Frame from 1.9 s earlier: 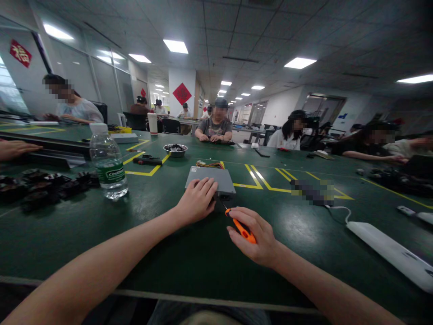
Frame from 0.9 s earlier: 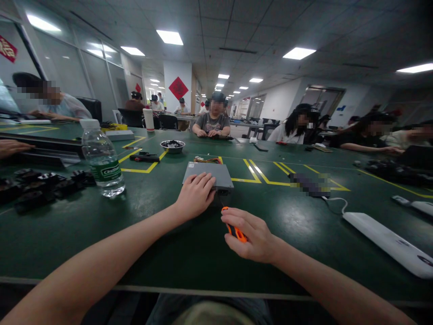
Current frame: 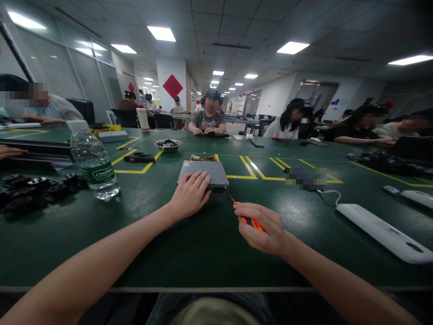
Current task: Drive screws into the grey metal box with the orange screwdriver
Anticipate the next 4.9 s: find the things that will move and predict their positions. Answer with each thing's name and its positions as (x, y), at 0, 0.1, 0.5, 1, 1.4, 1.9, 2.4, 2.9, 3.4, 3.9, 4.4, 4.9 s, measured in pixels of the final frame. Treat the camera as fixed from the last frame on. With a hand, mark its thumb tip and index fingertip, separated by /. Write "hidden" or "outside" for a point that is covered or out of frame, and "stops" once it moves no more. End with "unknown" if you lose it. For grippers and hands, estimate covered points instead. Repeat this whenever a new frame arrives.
right hand: (241, 221)/(240, 228) (241, 220)/(240, 227) (235, 224)/(234, 226) (236, 232)/(236, 231) (237, 238)/(237, 235) (237, 233)/(236, 233) (235, 234)/(233, 230) (236, 233)/(235, 230) (236, 233)/(234, 227) (238, 232)/(235, 228) (235, 229)/(239, 222) (247, 227)/(239, 223)

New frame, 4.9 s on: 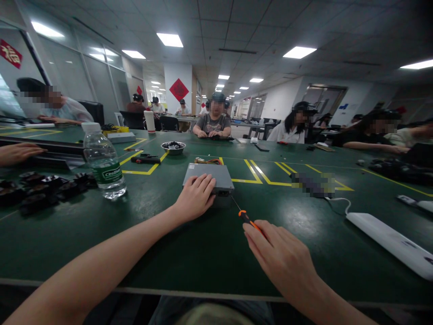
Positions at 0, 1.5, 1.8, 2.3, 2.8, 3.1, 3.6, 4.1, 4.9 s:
right hand: (254, 232)/(245, 228) (250, 233)/(248, 223) (259, 229)/(261, 223) (250, 235)/(251, 222) (251, 235)/(252, 224) (250, 234)/(252, 223) (252, 235)/(248, 229) (255, 232)/(254, 221) (247, 232)/(242, 228)

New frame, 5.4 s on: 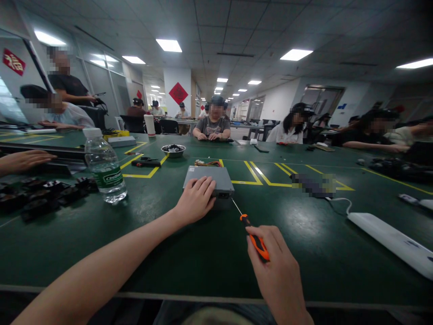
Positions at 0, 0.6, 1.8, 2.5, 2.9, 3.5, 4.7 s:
orange and black screwdriver: (248, 227) (246, 227) (248, 227) (236, 225) (230, 222) (227, 227) (230, 227)
right hand: (253, 238)/(247, 232) (247, 238)/(243, 234) (250, 232)/(251, 226) (239, 231)/(238, 229) (234, 226)/(232, 227) (229, 235)/(223, 233) (227, 238)/(228, 232)

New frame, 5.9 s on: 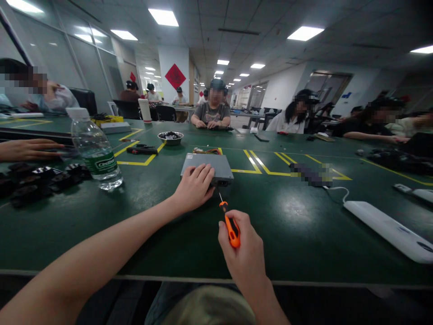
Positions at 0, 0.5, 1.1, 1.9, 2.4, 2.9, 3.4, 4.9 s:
right hand: (223, 225)/(225, 217) (225, 223)/(229, 211) (222, 223)/(226, 213) (222, 226)/(218, 223) (223, 226)/(217, 222) (226, 227)/(220, 222) (227, 228)/(221, 218) (232, 228)/(227, 220)

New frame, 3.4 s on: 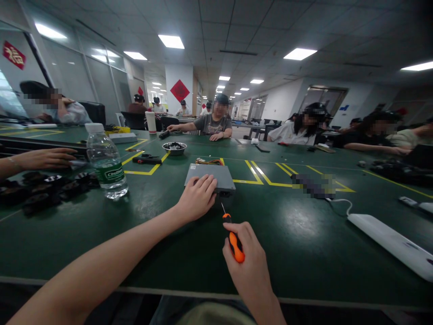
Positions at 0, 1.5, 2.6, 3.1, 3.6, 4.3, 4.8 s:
orange and black screwdriver: (229, 227) (236, 229) (246, 227) (247, 225) (245, 224) (248, 220) (250, 218)
right hand: (229, 239)/(224, 229) (235, 239)/(230, 231) (244, 235)/(246, 230) (243, 233)/(245, 224) (242, 245)/(242, 243) (244, 231)/(247, 237) (247, 228)/(243, 233)

